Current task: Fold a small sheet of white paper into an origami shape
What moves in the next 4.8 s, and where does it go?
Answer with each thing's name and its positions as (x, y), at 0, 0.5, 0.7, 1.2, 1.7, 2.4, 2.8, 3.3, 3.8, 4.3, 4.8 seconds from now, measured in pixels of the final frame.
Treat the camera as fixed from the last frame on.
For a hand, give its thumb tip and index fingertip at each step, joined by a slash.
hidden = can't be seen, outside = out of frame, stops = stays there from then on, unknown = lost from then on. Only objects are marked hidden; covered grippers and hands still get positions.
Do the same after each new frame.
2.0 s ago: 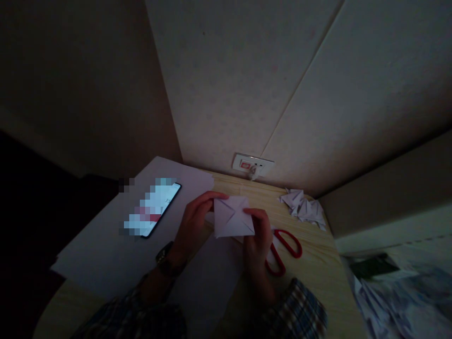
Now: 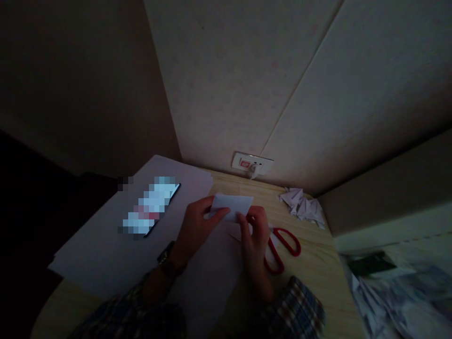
left hand: (230, 208)/(227, 208) (232, 209)/(228, 209) (232, 211)/(230, 210) (227, 216)/(233, 209) (223, 208)/(228, 193) (226, 207)/(230, 196) (231, 211)/(231, 196) (228, 211)/(224, 186) stops
right hand: (239, 214)/(239, 217) (241, 214)/(239, 217) (243, 214)/(241, 213) (250, 212)/(244, 206) (243, 212)/(241, 205) (238, 214)/(239, 204) (239, 214)/(239, 207) (240, 214)/(239, 213) (238, 215)/(239, 212) (240, 215)/(240, 213) (235, 214)/(234, 221)

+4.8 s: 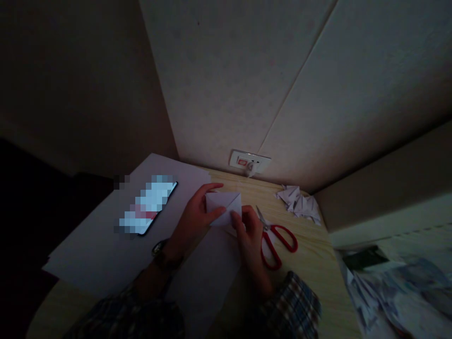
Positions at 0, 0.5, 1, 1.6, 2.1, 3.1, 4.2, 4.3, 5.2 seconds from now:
left hand: (227, 208)/(222, 186) (228, 206)/(222, 187) (230, 206)/(222, 188) (231, 208)/(222, 195) (228, 205)/(221, 192) (224, 203)/(226, 197) (226, 203)/(227, 197) (224, 201)/(227, 196) (212, 207)/(227, 200)
right hand: (232, 212)/(231, 219) (233, 212)/(233, 227) (236, 213)/(235, 227) (238, 212)/(237, 224) (237, 213)/(236, 225) (240, 211)/(239, 222) (241, 210)/(239, 218) (241, 211)/(240, 217) (251, 212)/(246, 206)

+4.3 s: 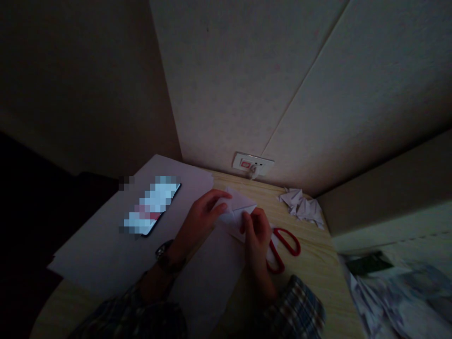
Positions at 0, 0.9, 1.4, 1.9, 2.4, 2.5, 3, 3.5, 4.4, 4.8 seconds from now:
small folded white paper: (235, 210) (235, 211) (233, 209) (235, 210) (235, 214) (234, 215) (232, 215) (230, 207) (226, 206) (227, 205)
left hand: (228, 204)/(231, 199) (215, 209)/(230, 202) (231, 208)/(227, 201) (233, 210)/(232, 209) (231, 212)/(234, 212) (231, 212)/(232, 214) (219, 201)/(225, 194) (226, 204)/(222, 189) (228, 213)/(226, 187) (228, 212)/(226, 186)
right hand: (244, 213)/(244, 220) (254, 215)/(249, 209) (241, 214)/(240, 221) (243, 213)/(243, 218) unknown

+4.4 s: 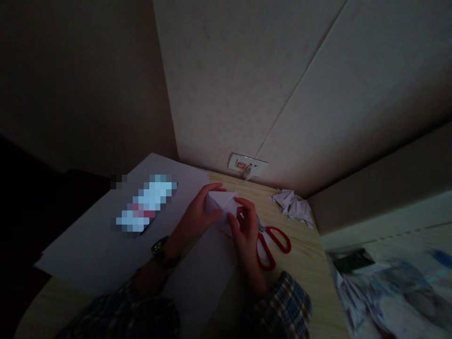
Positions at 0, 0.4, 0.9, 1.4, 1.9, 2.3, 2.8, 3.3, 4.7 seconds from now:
left hand: (223, 211)/(222, 186) (223, 210)/(222, 186) (227, 213)/(221, 185) (221, 207)/(219, 184) (226, 210)/(219, 185) (223, 209)/(218, 183) (224, 209)/(219, 182) (221, 208)/(218, 182) (216, 197)/(216, 189)
right hand: (229, 214)/(234, 202) (229, 214)/(233, 201) (230, 214)/(234, 203) (227, 214)/(234, 200) (229, 213)/(235, 202) (227, 214)/(233, 201) (227, 214)/(232, 201) (227, 214)/(233, 200) (250, 212)/(248, 205)

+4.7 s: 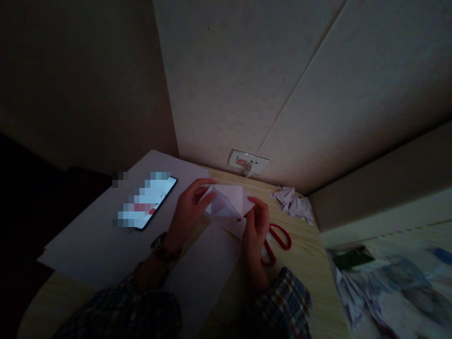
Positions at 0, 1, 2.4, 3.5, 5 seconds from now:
small folded white paper: (227, 202) (227, 204) (231, 208) (234, 208) (239, 210)
left hand: (217, 193)/(216, 185) (214, 189)/(213, 192) (219, 196)/(216, 195) (208, 204)/(217, 192) (215, 207)/(226, 195)
right hand: (251, 209)/(249, 201) (239, 208)/(244, 199) (260, 208)/(256, 212) (265, 209)/(260, 214) (269, 211)/(264, 211)

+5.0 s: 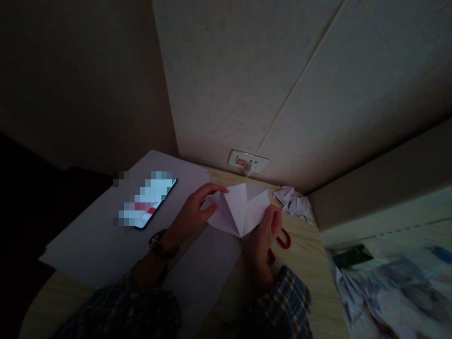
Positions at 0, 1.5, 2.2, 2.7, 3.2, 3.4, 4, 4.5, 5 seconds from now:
small folded white paper: (239, 209) (228, 199) (229, 202) (230, 205) (230, 203) (229, 207) (221, 199) (226, 204) (227, 207)
left hand: (215, 207)/(225, 194) (214, 195)/(216, 197) (218, 198)/(220, 193) (220, 198)/(219, 198) (220, 197)/(222, 196) (221, 197)/(222, 197) (215, 191)/(211, 195) (220, 195)/(215, 191) (222, 198)/(216, 201)
right hand: (268, 210)/(263, 210) (251, 217)/(235, 205) (245, 207)/(240, 208) (243, 208)/(249, 198) (242, 207)/(241, 210) (241, 206)/(240, 211) (229, 214)/(233, 210) (245, 208)/(243, 211) (246, 212)/(251, 203)

